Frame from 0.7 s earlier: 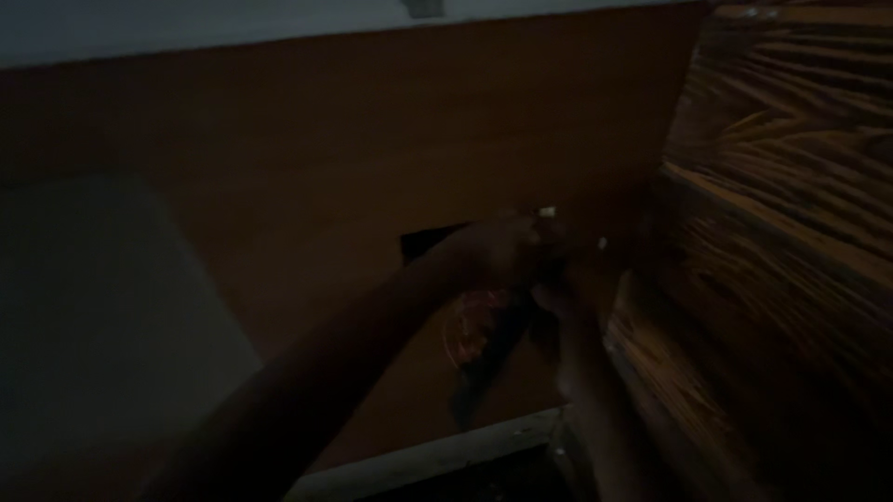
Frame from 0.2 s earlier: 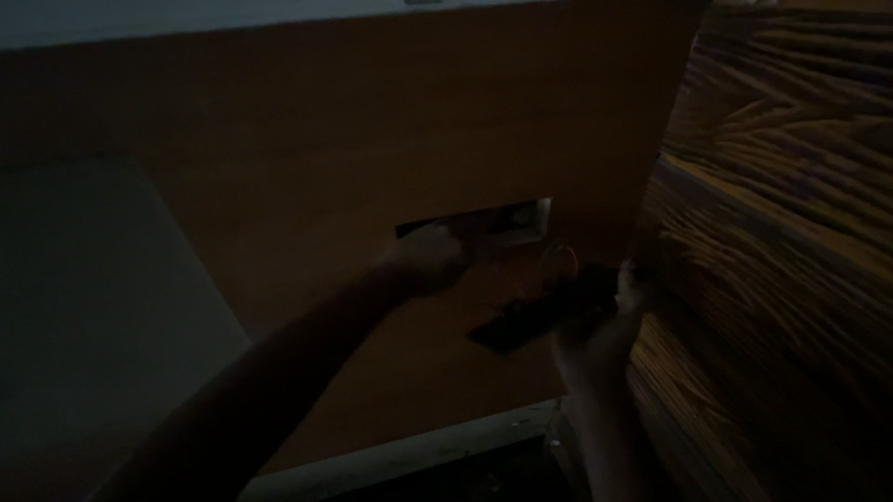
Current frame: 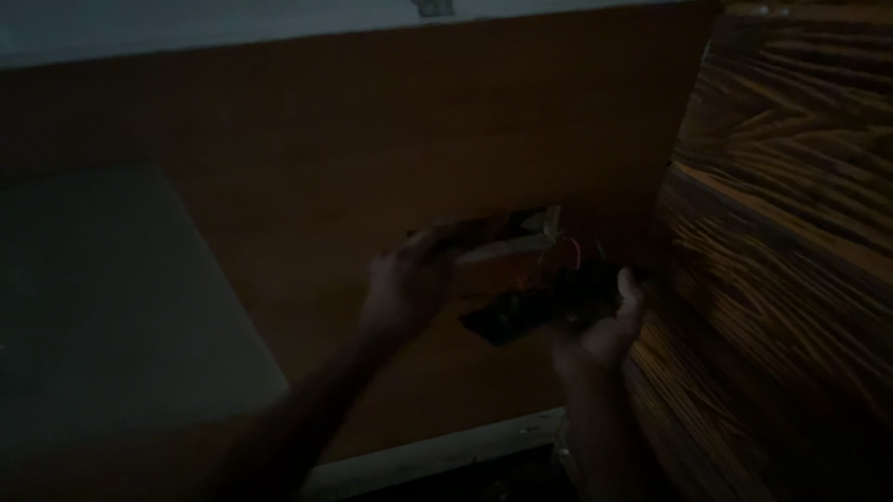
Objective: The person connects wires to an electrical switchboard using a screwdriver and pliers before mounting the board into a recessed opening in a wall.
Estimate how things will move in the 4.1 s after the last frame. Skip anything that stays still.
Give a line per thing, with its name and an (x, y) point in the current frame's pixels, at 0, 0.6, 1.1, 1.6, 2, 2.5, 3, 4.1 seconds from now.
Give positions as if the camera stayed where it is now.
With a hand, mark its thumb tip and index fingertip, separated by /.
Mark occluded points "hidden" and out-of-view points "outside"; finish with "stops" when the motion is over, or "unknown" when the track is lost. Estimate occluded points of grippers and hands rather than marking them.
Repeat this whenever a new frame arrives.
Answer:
black switchboard with white switches and socket: (550, 303) (508, 288) (488, 263) (494, 264) (487, 263) (484, 265) (494, 251) (473, 234)
bundle of red and orange wires: (544, 265) (521, 251) (490, 224) (508, 230) (507, 229) (499, 229) hidden hidden
left hand: (446, 261)/(454, 229) (488, 258)/(479, 257) (483, 329)/(498, 242) (483, 290)/(498, 230) (490, 286)/(497, 228) (506, 294)/(498, 225) (473, 294)/(514, 245) (473, 271)/(491, 225)
right hand: (626, 274)/(598, 257) (573, 270)/(584, 237) (545, 236)/(526, 236) (545, 225)/(534, 231) (549, 234)/(532, 252) (544, 239)/(529, 248) (553, 211)/(547, 247) (540, 241)/(563, 245)

